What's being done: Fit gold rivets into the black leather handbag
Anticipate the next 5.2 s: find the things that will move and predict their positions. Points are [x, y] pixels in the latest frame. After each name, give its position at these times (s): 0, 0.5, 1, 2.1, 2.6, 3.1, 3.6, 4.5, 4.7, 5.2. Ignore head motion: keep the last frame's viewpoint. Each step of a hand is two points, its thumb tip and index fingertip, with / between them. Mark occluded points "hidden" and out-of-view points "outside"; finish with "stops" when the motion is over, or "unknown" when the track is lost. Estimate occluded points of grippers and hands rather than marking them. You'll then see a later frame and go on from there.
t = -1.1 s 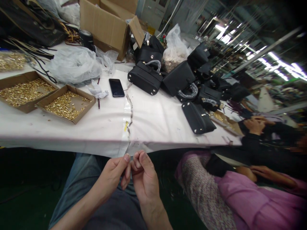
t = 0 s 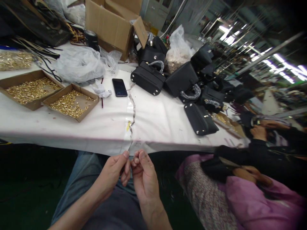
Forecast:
left hand: [128, 151]/[127, 173] [128, 151]/[129, 169] [129, 156]/[130, 157] [126, 166]/[123, 171] unknown
right hand: [141, 153]/[139, 154] [135, 156]/[139, 150] [131, 159]/[136, 151] unknown

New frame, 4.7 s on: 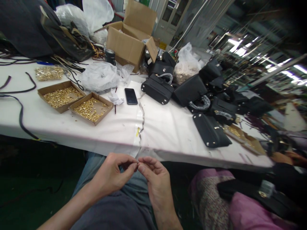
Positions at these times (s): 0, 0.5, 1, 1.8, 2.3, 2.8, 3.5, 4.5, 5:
left hand: [137, 164]/[140, 168] [131, 168]/[135, 170] [129, 168]/[129, 171] [136, 165]/[139, 168] [137, 164]/[141, 169] [132, 167]/[136, 170] [128, 167]/[131, 171] [138, 168]/[143, 171] [134, 169]/[137, 172]
right hand: [140, 166]/[144, 159] [139, 168]/[139, 160] [144, 172]/[138, 166] [142, 167]/[147, 159] [142, 165]/[146, 159] [139, 168]/[140, 160] [143, 172]/[139, 168] [143, 167]/[146, 159] [146, 170]/[143, 163]

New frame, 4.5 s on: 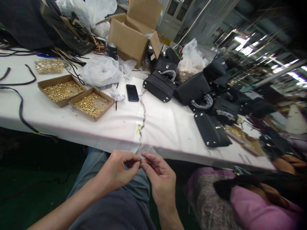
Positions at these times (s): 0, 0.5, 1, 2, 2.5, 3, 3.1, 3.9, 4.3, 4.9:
left hand: [138, 164]/[143, 167] [134, 165]/[136, 168] [133, 164]/[135, 167] [138, 170]/[141, 169] [138, 176]/[141, 178] [132, 169]/[140, 164] [131, 171]/[141, 163] [137, 163]/[135, 179] [135, 161]/[136, 174] [137, 164]/[138, 163]
right hand: [143, 164]/[146, 156] [146, 167]/[143, 160] [151, 173]/[149, 166] [144, 176]/[148, 172] [141, 185]/[145, 182] [141, 180]/[147, 164] [146, 171]/[152, 161] [145, 163]/[147, 160] [141, 165]/[146, 158] [140, 165]/[144, 158]

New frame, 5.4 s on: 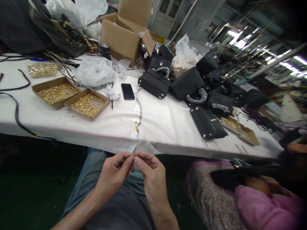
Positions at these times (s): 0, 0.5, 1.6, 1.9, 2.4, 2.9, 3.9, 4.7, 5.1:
left hand: [133, 158]/[135, 159] [133, 156]/[134, 160] [130, 163]/[127, 175] [130, 172]/[127, 177] [132, 174]/[127, 177] [135, 169]/[127, 179] [137, 161]/[132, 174] [137, 159]/[133, 174] [137, 158]/[134, 174]
right hand: [136, 160]/[140, 155] [136, 159]/[140, 155] [129, 172]/[132, 166] [130, 178]/[135, 177] [132, 179]/[136, 181] [135, 178]/[139, 179] [140, 165]/[139, 168] [139, 161]/[139, 167] [140, 160]/[139, 166]

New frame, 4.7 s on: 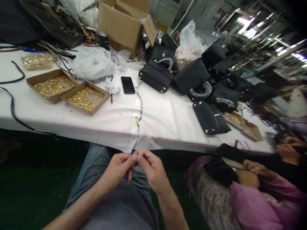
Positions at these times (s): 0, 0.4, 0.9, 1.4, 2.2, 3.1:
right hand: [139, 156]/[139, 163] [141, 155]/[139, 161] [141, 154]/[137, 159] stops

